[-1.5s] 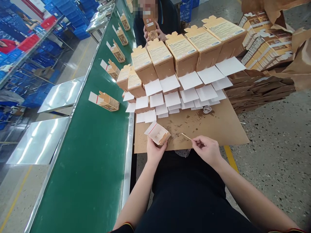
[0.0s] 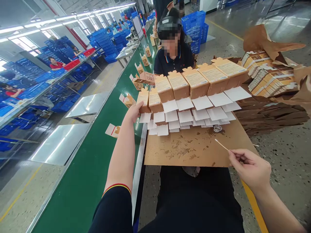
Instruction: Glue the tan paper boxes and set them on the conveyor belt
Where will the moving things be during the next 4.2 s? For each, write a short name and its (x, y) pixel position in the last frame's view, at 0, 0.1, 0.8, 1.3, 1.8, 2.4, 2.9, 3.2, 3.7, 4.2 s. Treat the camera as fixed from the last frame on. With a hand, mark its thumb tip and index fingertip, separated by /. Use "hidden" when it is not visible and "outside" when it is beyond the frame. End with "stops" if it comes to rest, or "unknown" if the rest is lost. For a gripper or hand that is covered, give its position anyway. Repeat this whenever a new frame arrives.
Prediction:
thin wooden glue stick: (223, 146) (223, 144) (221, 128) (177, 163) (187, 154) (198, 151) (220, 143) (225, 142) (222, 130) (180, 160)
tan paper box: (143, 100) (140, 103) (151, 149) (153, 147) (160, 152) (114, 148) (134, 101) stops
tan paper box: hidden hidden (143, 105) (143, 105) (143, 105) (143, 105) (143, 105) (143, 105) (151, 144) (158, 145)
left hand: (145, 101)/(143, 103) (140, 105)/(139, 106) (157, 154)/(150, 145) (162, 151)/(151, 144) (170, 158)/(153, 151) (130, 147)/(111, 151) (118, 126)/(113, 123) (143, 105)/(142, 108) (156, 150)/(151, 140) (167, 151)/(157, 144)

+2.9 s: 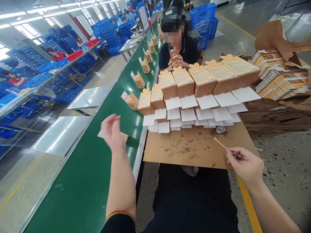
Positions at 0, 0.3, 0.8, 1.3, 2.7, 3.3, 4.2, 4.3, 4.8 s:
thin wooden glue stick: (221, 144) (227, 144) (225, 131) (179, 159) (198, 149) (212, 149) (224, 130) (224, 131) (178, 161)
tan paper box: (145, 102) (145, 101) (151, 142) (158, 143) (111, 145) (128, 126) stops
tan paper box: hidden hidden hidden hidden (146, 99) (147, 100) (159, 144) stops
left hand: (119, 122)/(114, 118) (145, 101)/(144, 104) (155, 148)/(151, 138) (167, 149)/(157, 142) (122, 150)/(103, 152) (147, 98)/(146, 100) (165, 150)/(155, 140) (166, 150)/(156, 141) (167, 151)/(157, 142)
right hand: (226, 149)/(225, 152) (232, 148)/(230, 150) (227, 134)/(229, 137) (187, 162)/(187, 168) (203, 153)/(204, 157) (216, 153)/(216, 156) (224, 130)/(229, 137) (225, 133)/(229, 138) (183, 163)/(184, 169)

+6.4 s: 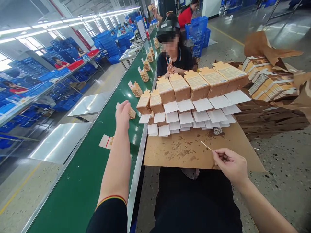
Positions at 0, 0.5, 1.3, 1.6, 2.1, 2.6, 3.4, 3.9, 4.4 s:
thin wooden glue stick: (207, 147) (226, 136) (197, 151) (179, 165) (193, 158) (196, 160) (207, 150) (226, 136) (222, 132)
tan paper box: (144, 102) (120, 116) (161, 146) (161, 147) (167, 153) (136, 151) (116, 137) stops
tan paper box: hidden (150, 114) (150, 114) (150, 114) (150, 114) (150, 114) (149, 113) (138, 130) (160, 145)
left hand: (129, 104)/(127, 103) (125, 121)/(123, 114) (166, 153)/(158, 145) (167, 153)/(158, 146) (174, 161)/(162, 153) (146, 152)/(131, 153) (145, 110)/(143, 111) (137, 134)/(134, 125) (166, 152)/(156, 143)
right hand: (212, 151)/(212, 155) (233, 144)/(233, 145) (204, 155)/(203, 158) (184, 168)/(184, 173) (198, 163)/(198, 168) (201, 164)/(201, 170) (211, 155)/(212, 158) (230, 140)/(233, 144) (225, 134)/(228, 138)

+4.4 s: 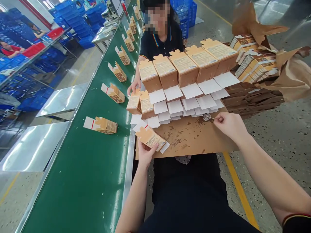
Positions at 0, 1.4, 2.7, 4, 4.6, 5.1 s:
thin wooden glue stick: (211, 118) (192, 143) (213, 119) (185, 144) (187, 138) (206, 134)
tan paper box: (151, 138) (131, 148) (108, 112) stops
tan paper box: (134, 102) (134, 102) (125, 127) (158, 142) (100, 147) (96, 139)
left hand: (158, 144)/(147, 136) (142, 148)/(128, 145) (129, 133)/(127, 125) (165, 147)/(152, 142) (117, 146)/(100, 148) (125, 120)/(124, 120)
right hand: (214, 120)/(217, 123) (196, 146)/(196, 150) (213, 123)/(216, 125) (190, 147)/(189, 151) (191, 142)/(193, 146) (211, 138)/(211, 141)

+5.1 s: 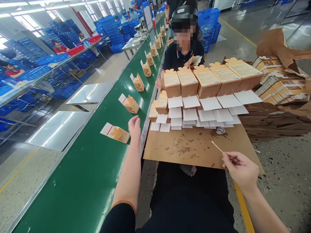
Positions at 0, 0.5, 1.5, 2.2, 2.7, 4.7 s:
thin wooden glue stick: (218, 148) (228, 147) (223, 133) (226, 133) (175, 158) (224, 135)
tan paper box: (153, 111) (155, 119) (159, 138) (160, 138) (161, 137) (138, 111)
right hand: (222, 153)/(222, 156) (231, 153)/(232, 156) (227, 138)/(227, 140) (224, 134)/(229, 140) (180, 161)/(180, 167) (226, 139)/(229, 143)

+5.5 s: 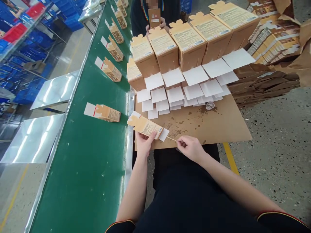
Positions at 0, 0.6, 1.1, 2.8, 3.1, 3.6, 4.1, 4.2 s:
thin wooden glue stick: (172, 139) (181, 130) (189, 132) (218, 108) (215, 106) (173, 137) (174, 133) (180, 132)
tan paper box: (147, 127) (157, 130) (131, 135) (108, 102) stops
tan paper box: hidden hidden (132, 91) hidden (134, 131) (148, 124) (151, 126) (155, 128)
left hand: (156, 131)/(145, 125) (164, 136)/(149, 131) (142, 135)/(123, 137) unknown
right hand: (179, 142)/(179, 146) (186, 133)/(186, 137) (192, 135)/(192, 139) (221, 112)/(224, 117) (212, 106)/(218, 111) (180, 140)/(180, 145) (180, 137)/(180, 141) (185, 136)/(185, 140)

